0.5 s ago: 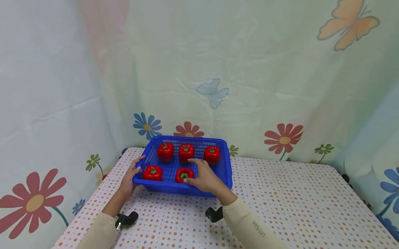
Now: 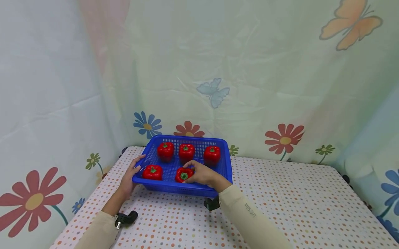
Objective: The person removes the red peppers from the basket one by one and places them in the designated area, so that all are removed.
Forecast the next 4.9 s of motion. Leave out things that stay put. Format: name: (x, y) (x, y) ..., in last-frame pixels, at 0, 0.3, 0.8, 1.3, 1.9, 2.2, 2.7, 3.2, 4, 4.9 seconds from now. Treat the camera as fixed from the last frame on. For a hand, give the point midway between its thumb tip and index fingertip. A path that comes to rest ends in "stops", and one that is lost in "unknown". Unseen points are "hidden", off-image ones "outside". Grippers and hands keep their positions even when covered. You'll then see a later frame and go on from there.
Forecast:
red bell pepper: (184, 176) (184, 175) (184, 175) (184, 173) (186, 165) (193, 161) (233, 143) (240, 155) stops
right hand: (193, 175) (192, 175) (192, 175) (192, 173) (194, 163) (203, 157) (242, 139) (250, 151) (248, 152) (228, 144)

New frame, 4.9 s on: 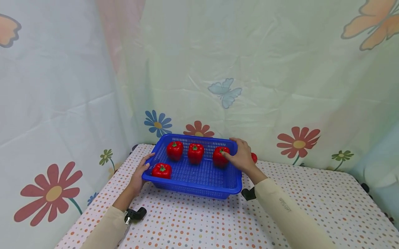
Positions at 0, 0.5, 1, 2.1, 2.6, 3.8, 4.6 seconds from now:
red bell pepper: (221, 157) (221, 156) (221, 156) (221, 157) (223, 149) (268, 146) (271, 162)
right hand: (237, 145) (232, 151) (232, 151) (232, 154) (234, 148) (278, 144) (283, 158)

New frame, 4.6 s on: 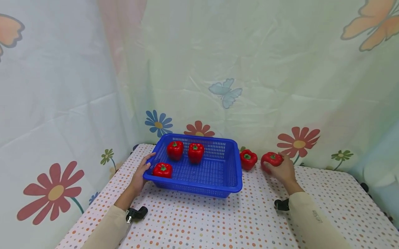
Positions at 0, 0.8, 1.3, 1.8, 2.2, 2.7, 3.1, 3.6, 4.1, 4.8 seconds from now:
red bell pepper: (163, 171) (163, 171) (162, 170) (162, 169) (162, 169) (165, 167) (166, 166) (171, 163) (205, 159) (291, 148)
right hand: (283, 158) (220, 156) (176, 166) (170, 168) (171, 168) (174, 165) (174, 162) (179, 158) (215, 155) (302, 143)

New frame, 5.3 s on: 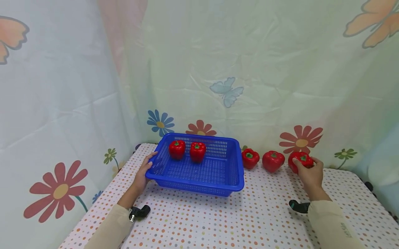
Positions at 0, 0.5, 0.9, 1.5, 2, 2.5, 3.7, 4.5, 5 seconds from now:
right hand: (315, 158) (317, 162) (315, 156) (239, 144) (204, 146) (204, 134) (206, 140) (211, 148) (209, 149)

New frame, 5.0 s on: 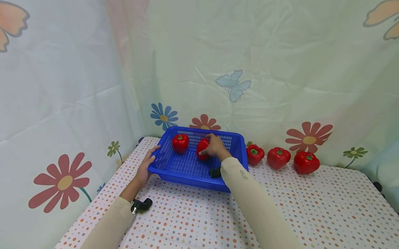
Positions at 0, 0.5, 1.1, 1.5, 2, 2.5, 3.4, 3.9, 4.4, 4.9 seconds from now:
red bell pepper: (203, 149) (201, 151) (199, 151) (199, 151) (198, 151) (201, 145) (220, 141) (254, 151) (261, 168) (258, 172)
right hand: (212, 145) (207, 145) (209, 146) (209, 148) (209, 148) (210, 142) (231, 137) (265, 147) (271, 163) (267, 170)

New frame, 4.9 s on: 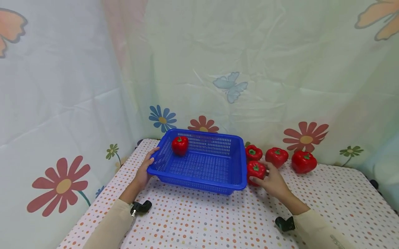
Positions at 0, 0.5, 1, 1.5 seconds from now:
right hand: (265, 170) (265, 161) (242, 138) (209, 131)

